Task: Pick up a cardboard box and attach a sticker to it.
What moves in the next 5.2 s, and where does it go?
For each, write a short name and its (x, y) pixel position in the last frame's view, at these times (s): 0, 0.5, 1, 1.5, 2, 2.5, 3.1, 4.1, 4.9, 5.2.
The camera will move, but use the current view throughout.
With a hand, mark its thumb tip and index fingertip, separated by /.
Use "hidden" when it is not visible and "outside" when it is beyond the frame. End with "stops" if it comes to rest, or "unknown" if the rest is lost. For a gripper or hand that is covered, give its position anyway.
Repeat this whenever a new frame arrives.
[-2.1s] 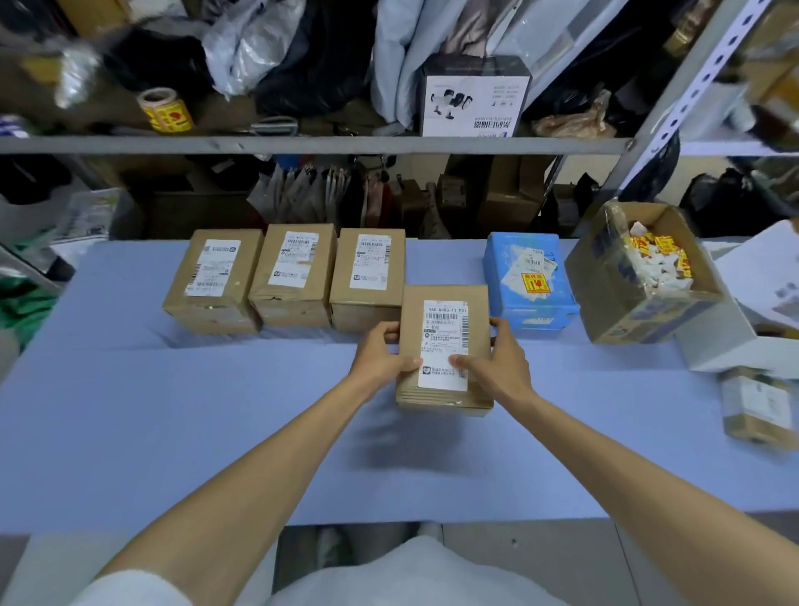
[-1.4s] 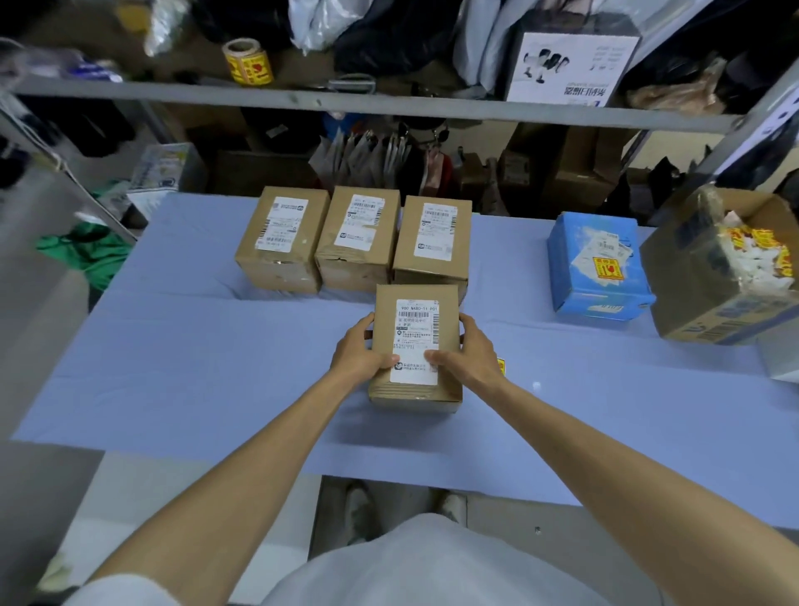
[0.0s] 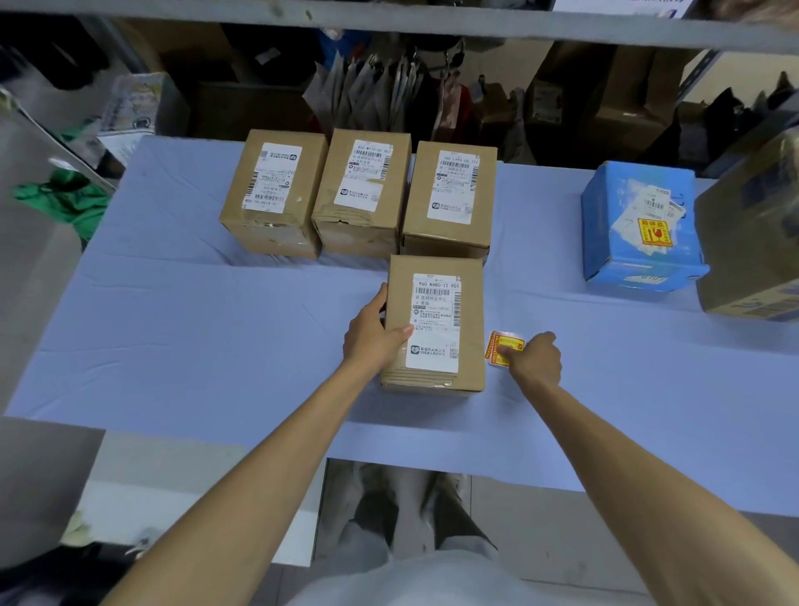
yellow and red fragile sticker: (507, 349) (521, 352) (451, 306) (455, 298) (459, 298) (466, 296) (465, 302) (446, 306) (448, 280) (450, 279)
white sticker backing paper: hidden hidden hidden hidden hidden hidden hidden hidden (426, 281) (409, 287)
left hand: (409, 326)/(385, 282) (409, 325)/(383, 282) (446, 277)/(448, 278) (434, 284)/(436, 290) (444, 289)/(445, 292) (441, 295)/(447, 298) (448, 292)/(452, 295) (455, 271)/(444, 291) (427, 269)/(431, 272) (401, 286)/(420, 280)
right hand: (501, 349)/(533, 346) (522, 350)/(533, 358) (454, 288)/(457, 299) (459, 282)/(457, 286) (469, 279)/(464, 286) (472, 270)/(468, 273) (466, 272)/(470, 271) (450, 285)/(438, 291) (472, 270)/(462, 275) (480, 269)/(470, 274)

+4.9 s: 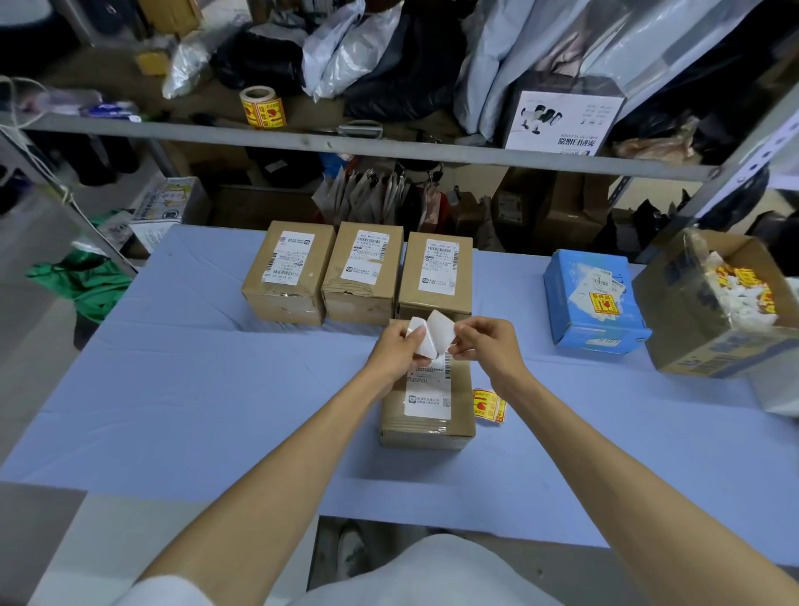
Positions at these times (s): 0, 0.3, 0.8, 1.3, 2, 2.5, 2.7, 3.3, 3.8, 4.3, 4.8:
yellow and red fragile sticker: (441, 330) (442, 329) (441, 341) (448, 337) (441, 330) (434, 346) (430, 358) (428, 386) stops
white sticker backing paper: (421, 337) (407, 342) (425, 338) (416, 337) (405, 335) hidden hidden hidden hidden hidden (407, 377)
left hand: (422, 327)/(424, 330) (400, 341)/(416, 336) (454, 344)/(437, 341) (448, 328)/(444, 332) (429, 329)/(428, 328) (422, 344)/(418, 346) (418, 355)/(415, 356) (419, 385)/(411, 383) (419, 390)/(401, 379) (424, 388)/(410, 378) (433, 407)/(426, 384)
right hand: (458, 327)/(451, 331) (465, 326)/(457, 331) (460, 336)/(453, 341) (474, 322)/(456, 336) (450, 327)/(453, 328) (442, 344)/(446, 347) (438, 357)/(446, 358) (433, 385)/(459, 361) (434, 393)/(454, 371) (435, 397)/(444, 379) (425, 396)/(423, 390)

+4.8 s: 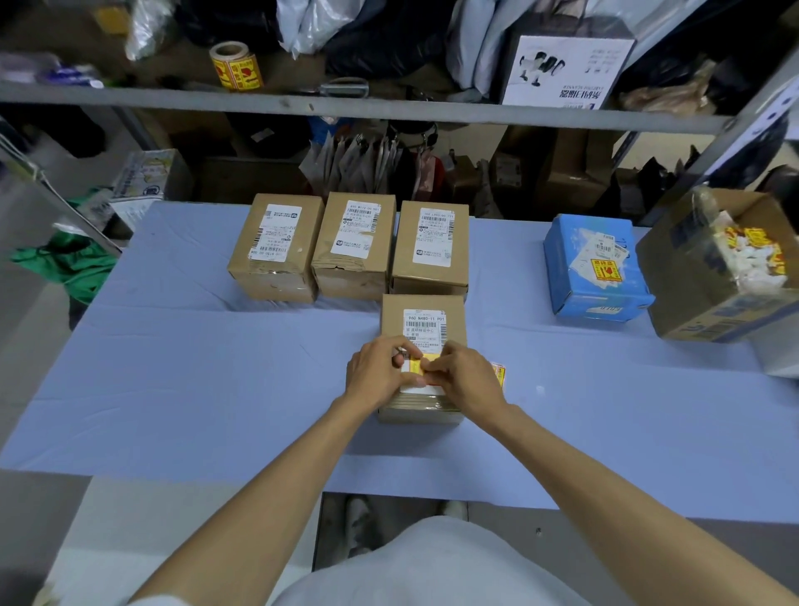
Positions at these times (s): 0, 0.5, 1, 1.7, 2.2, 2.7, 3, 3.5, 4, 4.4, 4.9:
white sticker backing paper: (402, 354) (407, 336) (430, 319) (439, 312) (453, 302) (493, 288) (529, 292) hidden hidden hidden hidden
left hand: (430, 383)/(422, 360) (400, 350)/(415, 324) (429, 314)/(432, 319) (437, 303)/(438, 299) (453, 303)/(455, 297) (495, 292)/(487, 282) (531, 291)/(526, 282) (623, 278)/(629, 280) (724, 241)/(718, 244) (757, 227)/(745, 231) (622, 210)/(615, 210)
right hand: (421, 372)/(419, 366) (434, 344)/(430, 322) (438, 315)/(432, 318) (442, 309)/(437, 305) (456, 297)/(456, 294) (498, 289)/(498, 280) (532, 290)/(537, 290) (661, 288)/(667, 296) (756, 268)/(779, 262) (795, 240)/(798, 238) (651, 222)/(656, 213)

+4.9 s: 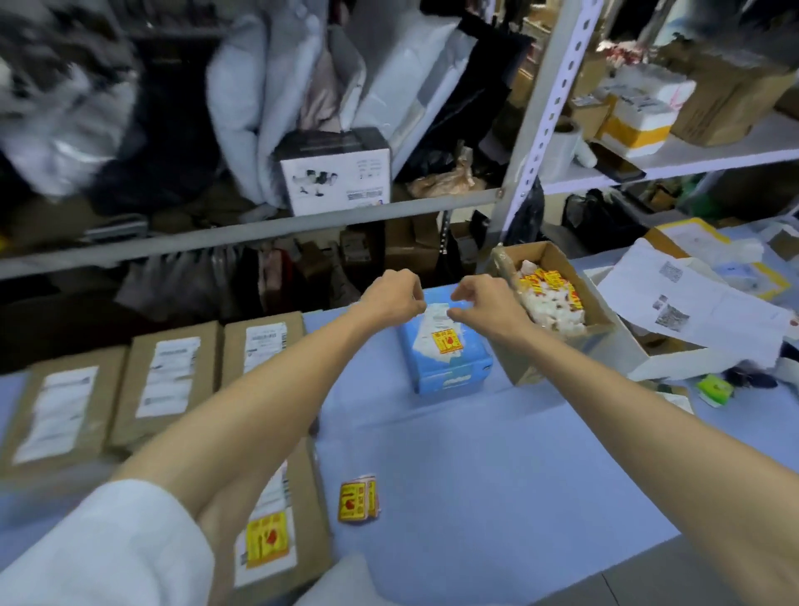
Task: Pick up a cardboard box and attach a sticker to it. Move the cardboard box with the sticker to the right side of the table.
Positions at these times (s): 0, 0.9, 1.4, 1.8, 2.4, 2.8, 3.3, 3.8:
cardboard box with shipping label: (275, 519) (276, 509) (276, 507) (275, 515) (366, 455) (369, 397) (361, 350) (364, 347)
yellow and red fragile sticker: (267, 539) (267, 539) (266, 539) (267, 549) (364, 472) (371, 405) (364, 356) (366, 355)
left hand: (423, 303)/(419, 302) (235, 499)/(213, 452) (254, 536)/(207, 489) (253, 548)/(210, 501) (349, 467)/(317, 419) (358, 403)/(325, 373) (351, 360)/(327, 340) (354, 360)/(331, 334)
right hand: (449, 309)/(453, 297) (290, 451)/(293, 436) (263, 522)/(301, 455) (266, 532)/(304, 470) (368, 454)/(401, 434) (378, 393)/(395, 369) (368, 352)/(384, 328) (369, 351)/(396, 321)

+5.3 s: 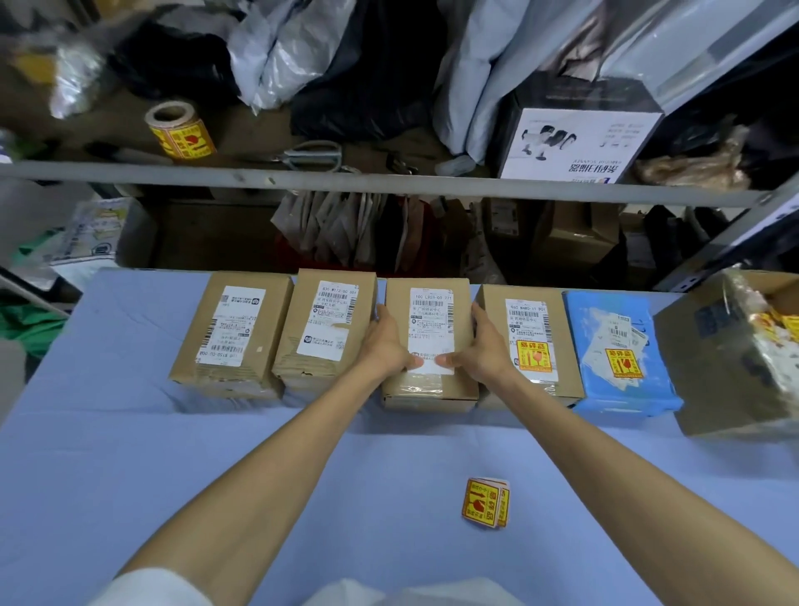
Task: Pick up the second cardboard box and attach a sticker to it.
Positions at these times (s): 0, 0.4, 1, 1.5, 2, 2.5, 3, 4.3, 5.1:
cardboard box with shipping label: (429, 341) (431, 397) (410, 470) (410, 490) (410, 493) (412, 481) stops
yellow and red fragile sticker: (483, 502) (483, 502) (483, 502) (483, 502) (483, 502) (483, 502) (494, 505) (439, 490) (435, 491)
left hand: (422, 362)/(379, 300) (421, 418)/(399, 367) (395, 507)/(363, 433) (392, 528)/(365, 457) (395, 526)/(366, 459) (390, 519)/(358, 461) (389, 519)/(358, 461) (416, 485)/(408, 475) (417, 493)/(413, 492)
right hand: (434, 361)/(459, 313) (442, 422)/(465, 365) (421, 503)/(452, 425) (421, 522)/(445, 453) (421, 527)/(448, 467) (499, 512)/(521, 504) (489, 504)/(518, 501) (436, 479)/(440, 478) (419, 487)/(423, 480)

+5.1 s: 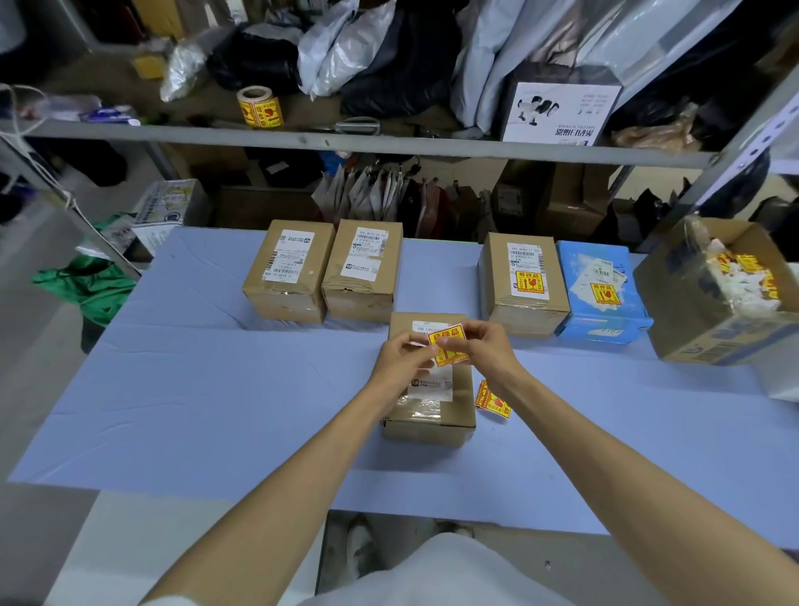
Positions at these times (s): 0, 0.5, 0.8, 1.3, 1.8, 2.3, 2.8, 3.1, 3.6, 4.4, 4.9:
yellow and red fragile sticker: (449, 345) (455, 343) (455, 338) (453, 337) (438, 337) (433, 334) (433, 328) (447, 318) (439, 328) (444, 334) (435, 339)
white sticker backing paper: hidden hidden hidden hidden hidden hidden (417, 327) (410, 342) (415, 332) hidden hidden
left hand: (436, 347)/(433, 345) (432, 345)/(436, 349) (429, 340)/(436, 344) (433, 337)/(438, 343) (429, 331)/(434, 335) (428, 317)/(430, 335) (426, 312)/(433, 331) (403, 332)/(416, 331) (406, 324)/(420, 322) (446, 329)/(438, 333) (421, 332)/(427, 341)
right hand: (438, 340)/(440, 336) (443, 339)/(445, 337) (442, 335)/(444, 331) (442, 334)/(447, 328) (433, 327)/(429, 333) (433, 321)/(428, 331) (446, 316)/(439, 322) (469, 310)/(462, 315) (462, 319)/(455, 325) (450, 327)/(443, 334) (451, 335)/(449, 338)

